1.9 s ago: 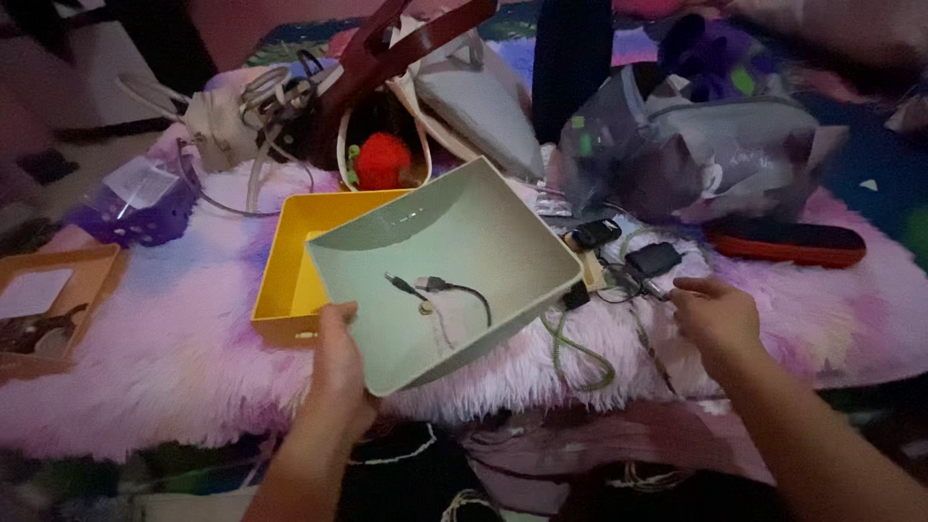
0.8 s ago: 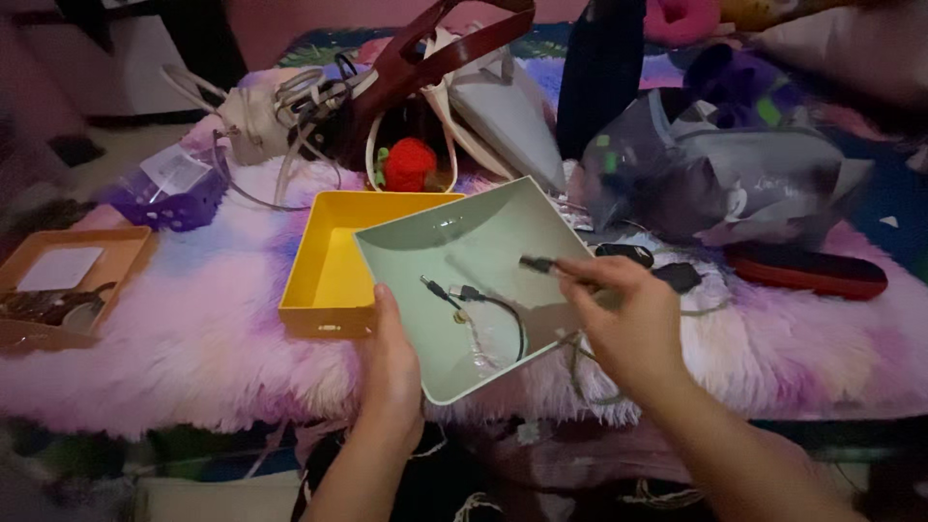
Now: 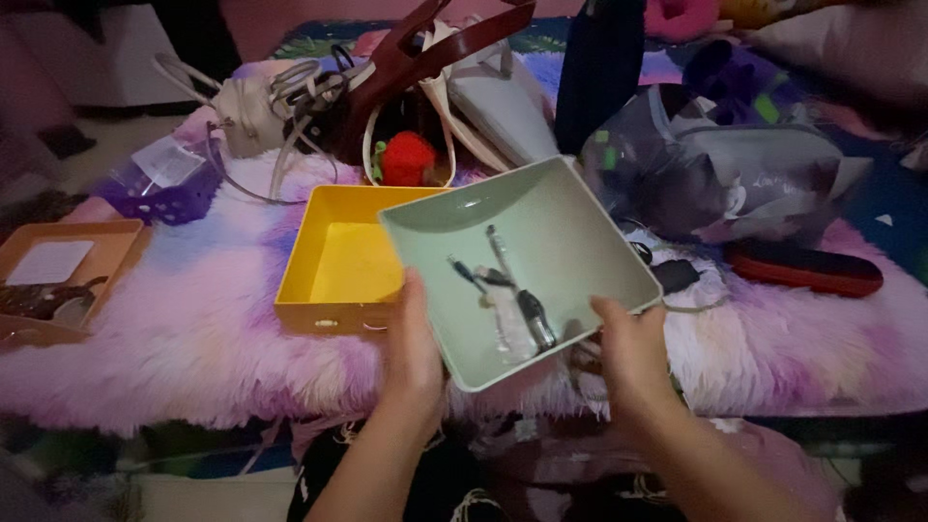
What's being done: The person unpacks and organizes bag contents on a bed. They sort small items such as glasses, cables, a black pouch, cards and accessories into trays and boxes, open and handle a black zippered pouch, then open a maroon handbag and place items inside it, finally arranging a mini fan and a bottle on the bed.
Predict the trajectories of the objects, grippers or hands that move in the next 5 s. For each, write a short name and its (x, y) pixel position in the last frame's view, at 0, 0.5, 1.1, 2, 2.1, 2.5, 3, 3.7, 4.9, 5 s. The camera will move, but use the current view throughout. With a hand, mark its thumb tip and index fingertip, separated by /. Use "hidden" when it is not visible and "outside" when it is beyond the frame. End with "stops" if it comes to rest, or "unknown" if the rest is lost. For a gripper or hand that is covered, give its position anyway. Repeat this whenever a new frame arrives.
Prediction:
pale green box: (515, 271) (585, 271) (428, 291) (417, 284) stops
yellow box: (352, 258) (346, 265) (199, 268) stops
black key fob with strap: (639, 254) (639, 254) (639, 254) (617, 259) (632, 257) (602, 282) (587, 275) (442, 253) (470, 231) (469, 229)
left hand: (408, 278)/(436, 264) (415, 325)/(383, 307) (289, 314)/(214, 292) (567, 298)/(566, 299) (557, 277)/(587, 298) (583, 275)/(589, 254) (575, 296)/(581, 289) (434, 334)/(417, 304) (450, 244)/(455, 227) (449, 251)/(449, 236)
right hand: (600, 298)/(628, 286) (651, 309)/(640, 309) (490, 303)/(482, 305) (616, 276)/(608, 277) (631, 280)/(617, 278) (611, 311)/(591, 307) (618, 246)/(577, 250) (474, 238)/(481, 220) (507, 215)/(510, 225) (502, 225)/(505, 234)

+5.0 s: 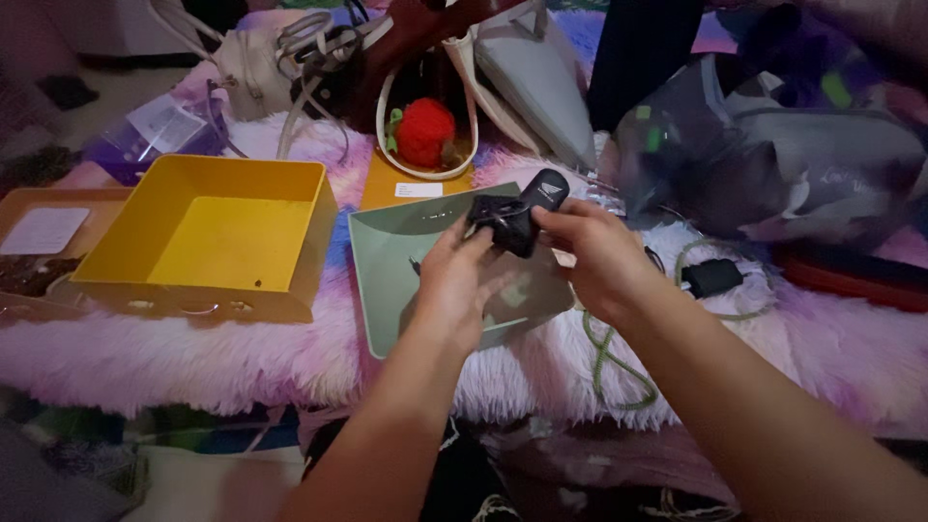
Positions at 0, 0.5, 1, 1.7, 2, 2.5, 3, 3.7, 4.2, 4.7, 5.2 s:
black key fob with strap: (522, 215) (584, 222) outside outside outside outside outside hidden hidden hidden hidden
beige card holder: (615, 259) (615, 259) (615, 259) (615, 259) (615, 259) (615, 259) (615, 259) (615, 259) (589, 274) (518, 244) (396, 273)
left hand: (485, 232)/(484, 216) (545, 213)/(544, 218) (872, 255)/(870, 237) outside outside outside outside (589, 314)/(580, 289) (601, 303)/(570, 273) (425, 250)/(400, 231) (366, 321)/(343, 303)
right hand: (544, 207)/(546, 216) (594, 219)/(577, 214) outside/(916, 276) outside outside outside outside (605, 287)/(634, 289) (613, 290)/(626, 291) (559, 247)/(552, 241) (420, 297)/(428, 276)

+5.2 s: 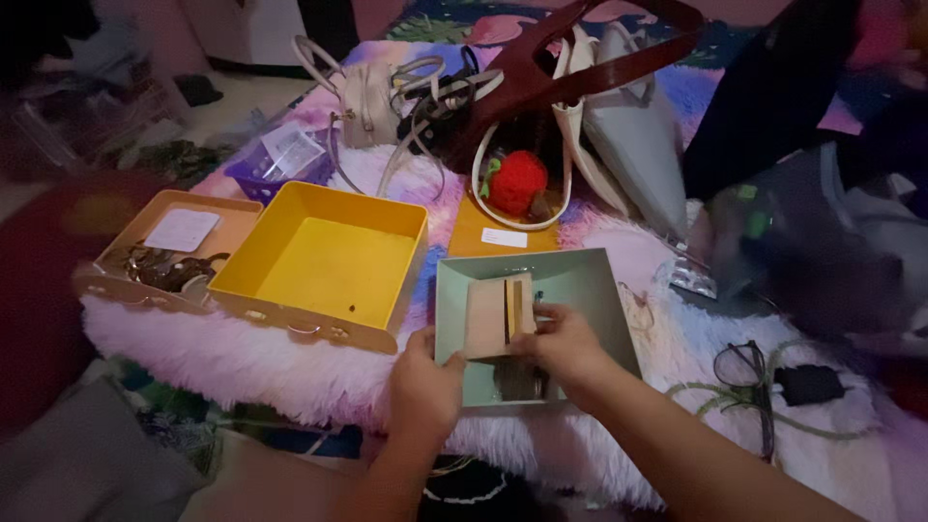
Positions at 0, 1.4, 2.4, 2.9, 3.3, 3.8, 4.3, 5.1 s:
pale green box: (534, 329) (555, 338) stops
beige card holder: (497, 316) (559, 339) stops
dark-framed eyeglasses: (744, 380) (733, 317) (859, 364) stops
black charger with green cable: (802, 387) (802, 387) (807, 387) (798, 400) (786, 388) (780, 380) (646, 351) (564, 308)
left hand: (457, 355)/(438, 332) (683, 385)/(690, 367) (766, 475)/(755, 438) (769, 433)/(762, 417) (789, 397)/(803, 351) (778, 351)/(776, 341) (745, 255)/(714, 297) (581, 196)/(579, 230)
right hand: (513, 340)/(520, 318) (704, 342)/(714, 327) (738, 403)/(765, 437) (748, 434)/(784, 440) (817, 377)/(800, 382) (838, 392)/(830, 370) (889, 378)/(888, 296) outside

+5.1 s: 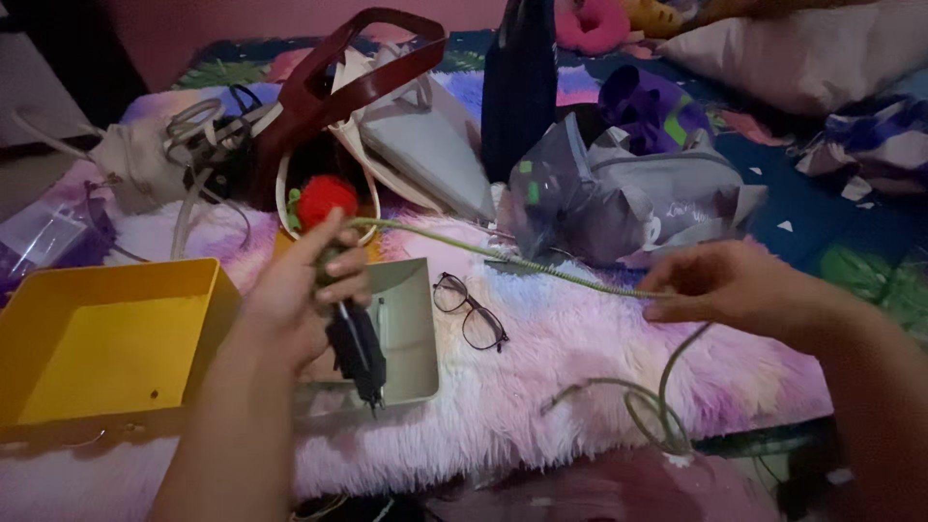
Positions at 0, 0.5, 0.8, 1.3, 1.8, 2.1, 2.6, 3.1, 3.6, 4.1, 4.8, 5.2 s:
black charger with green cable: (352, 319) (495, 346) (433, 299) (473, 343) (485, 367) (471, 280) (509, 363) (448, 250) (532, 353) (504, 286) (592, 344) (807, 356)
left hand: (332, 215)/(339, 246) (473, 242)/(488, 267) (386, 198)/(423, 205) (377, 204)/(495, 248) (437, 245)/(538, 325) (318, 229)/(442, 209) (519, 269)/(547, 341) (400, 199)/(420, 175) (564, 297)/(564, 331) (557, 320)/(531, 293) (587, 276)/(604, 299) (806, 285)/(824, 305)
right hand: (642, 320)/(644, 308) (527, 295)/(524, 303) (532, 335)/(539, 344) (559, 268)/(556, 278) (547, 285)/(541, 286) (547, 291)/(550, 298) (560, 285)/(558, 289) (537, 336)/(544, 356) (580, 263)/(576, 273) (558, 318)/(552, 299) (628, 299)/(592, 314) (830, 336)/(794, 340)

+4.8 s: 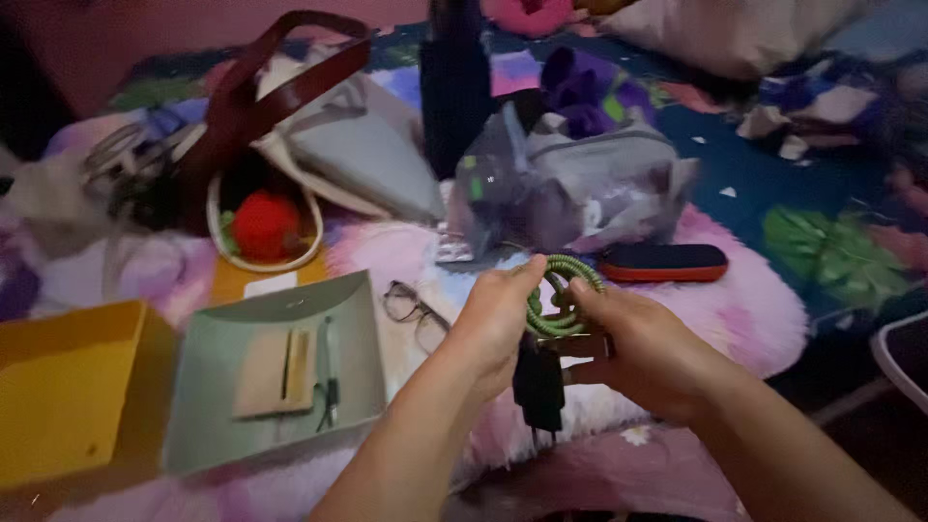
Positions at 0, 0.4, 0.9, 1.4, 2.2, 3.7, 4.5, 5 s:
black charger with green cable: (548, 331) (757, 320) outside outside outside hidden hidden hidden
black glasses case with red zipper: (661, 262) (661, 262) (661, 262) (661, 262) (661, 262) (506, 326) (385, 296) (353, 321)
left hand: (537, 263)/(556, 284) (754, 249)/(772, 267) outside outside (868, 348)/(863, 334) (483, 253)/(551, 306) (330, 257)/(379, 256) (315, 256)/(346, 254)
right hand: (579, 282)/(547, 300) (779, 297)/(747, 303) outside outside outside (539, 360)/(508, 269) (424, 362)/(422, 306) (447, 362)/(442, 362)

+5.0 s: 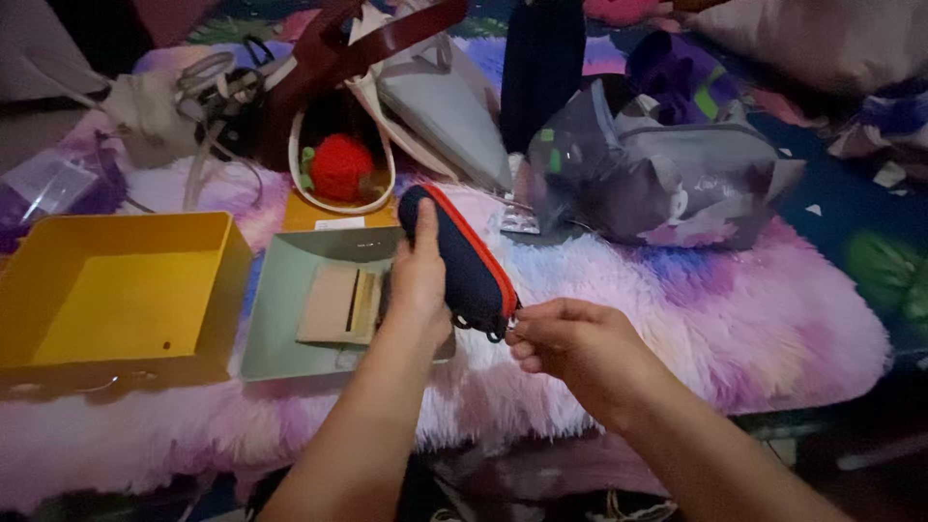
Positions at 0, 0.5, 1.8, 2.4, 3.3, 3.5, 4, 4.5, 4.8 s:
dark-framed eyeglasses: (484, 271) (484, 271) (484, 271) (484, 271) (482, 281) (535, 249) (535, 225) (503, 257) (506, 256)
black glasses case with red zipper: (460, 261) (515, 310) (447, 286) (251, 299) (384, 281) (421, 272) (492, 264) (514, 249) (514, 245)
black pen: hidden hidden (453, 297) (374, 292) hidden hidden (392, 311) stops
left hand: (417, 202)/(433, 208) (543, 349)/(543, 257) (411, 247)/(452, 248) (178, 268)/(236, 240) (326, 249)/(378, 232) (370, 239)/(416, 231) (465, 227)/(500, 228) (472, 246)/(508, 230) (474, 248)/(514, 220)
right hand: (530, 320)/(522, 320) (607, 229)/(613, 232) (457, 292)/(464, 321) (391, 283)/(402, 303) (514, 292)/(520, 295) (565, 270)/(563, 272) (577, 266)/(566, 253) (533, 291)/(534, 275) (525, 301)/(541, 268)

